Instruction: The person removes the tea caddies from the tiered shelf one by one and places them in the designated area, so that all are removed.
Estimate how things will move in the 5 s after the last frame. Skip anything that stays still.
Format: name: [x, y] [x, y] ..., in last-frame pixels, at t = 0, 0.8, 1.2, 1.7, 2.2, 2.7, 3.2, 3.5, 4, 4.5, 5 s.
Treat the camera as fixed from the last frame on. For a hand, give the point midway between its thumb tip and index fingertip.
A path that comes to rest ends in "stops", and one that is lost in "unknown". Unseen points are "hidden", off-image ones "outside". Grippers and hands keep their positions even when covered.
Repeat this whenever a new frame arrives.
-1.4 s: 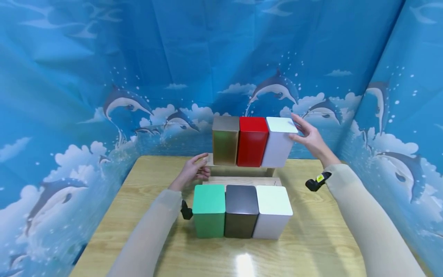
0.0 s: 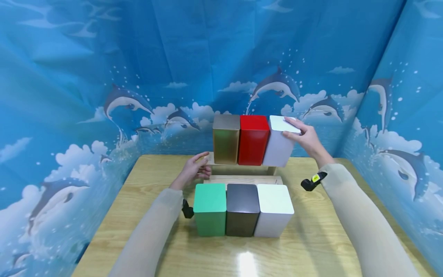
white tea caddy: [281, 141] [285, 145] [286, 149] [290, 154] [297, 161] [303, 172] [307, 183] [308, 189] [307, 199] [307, 207] [306, 209]
right hand: [284, 124] [289, 134] [292, 138] [294, 144] [302, 151] [307, 162] [311, 173] [313, 179] [312, 189] [311, 197] [311, 201]

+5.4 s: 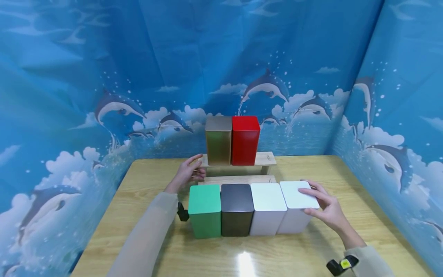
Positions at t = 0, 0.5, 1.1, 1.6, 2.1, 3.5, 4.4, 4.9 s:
right hand: [303, 200] [302, 200] [308, 192] [310, 183] [309, 173] [282, 143] [267, 126] [259, 124]

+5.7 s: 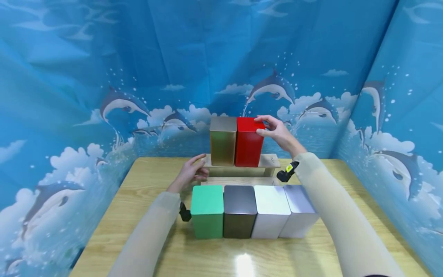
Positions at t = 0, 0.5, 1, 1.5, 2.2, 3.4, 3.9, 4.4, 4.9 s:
red tea caddy: [249, 142] [250, 142] [252, 144] [259, 145] [272, 146] [295, 156] [305, 161] [317, 171] [332, 184]
right hand: [255, 125] [252, 127] [256, 129] [262, 133] [276, 135] [302, 145] [314, 150] [327, 160] [341, 170]

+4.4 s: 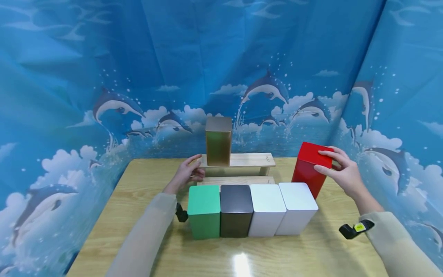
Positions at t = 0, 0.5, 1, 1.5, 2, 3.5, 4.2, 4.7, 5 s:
red tea caddy: [311, 169] [326, 181] [334, 191] [334, 203] [330, 209] [331, 211] [331, 210] [327, 211] [327, 211]
right hand: [320, 158] [334, 168] [343, 180] [344, 188] [341, 197] [341, 203] [336, 199] [338, 189] [336, 184]

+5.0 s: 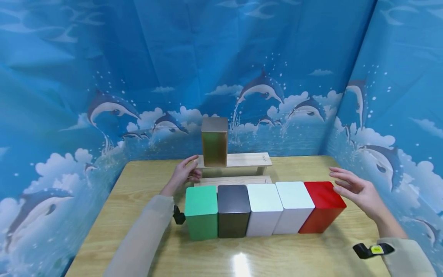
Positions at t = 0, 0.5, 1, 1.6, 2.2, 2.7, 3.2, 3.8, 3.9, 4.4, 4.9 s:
right hand: [332, 182] [321, 175] [306, 169] [287, 161] [266, 153] [255, 146] [240, 137] [227, 129] [226, 128] [219, 127] [215, 128]

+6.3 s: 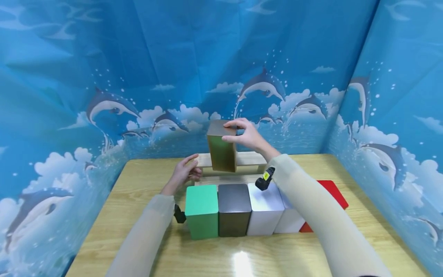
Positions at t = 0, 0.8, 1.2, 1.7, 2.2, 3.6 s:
gold tea caddy: [223, 145] [239, 147] [252, 145] [268, 148] [285, 149] [324, 160]
right hand: [223, 132] [242, 134] [255, 133] [273, 136] [292, 137] [337, 150]

